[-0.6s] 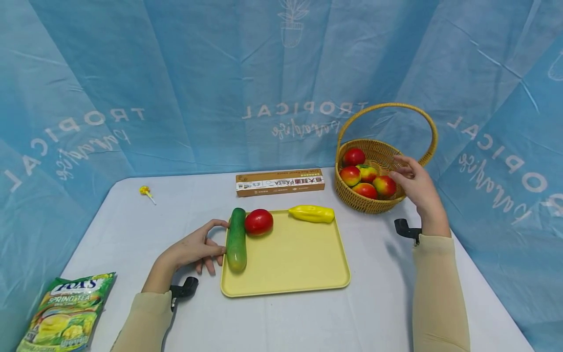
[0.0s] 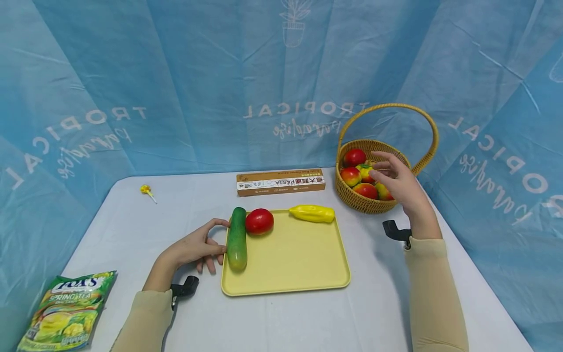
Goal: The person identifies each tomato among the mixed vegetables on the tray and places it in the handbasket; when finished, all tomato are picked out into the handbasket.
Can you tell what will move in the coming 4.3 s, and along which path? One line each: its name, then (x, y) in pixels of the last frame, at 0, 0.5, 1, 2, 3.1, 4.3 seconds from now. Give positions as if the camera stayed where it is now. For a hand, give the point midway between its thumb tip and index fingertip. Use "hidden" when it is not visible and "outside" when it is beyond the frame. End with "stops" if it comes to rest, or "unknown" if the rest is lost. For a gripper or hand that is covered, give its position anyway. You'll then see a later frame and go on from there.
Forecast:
right hand: (362, 162) (320, 174) (281, 185) (255, 211) (254, 215) (253, 219)

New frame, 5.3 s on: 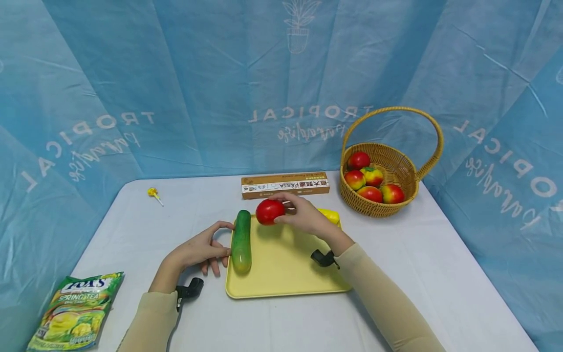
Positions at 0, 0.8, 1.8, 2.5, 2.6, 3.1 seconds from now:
red tomato: (270, 211) (328, 170) (380, 167) (381, 174) stops
right hand: (267, 209) (326, 167) (378, 163) (382, 166) (383, 165) unknown

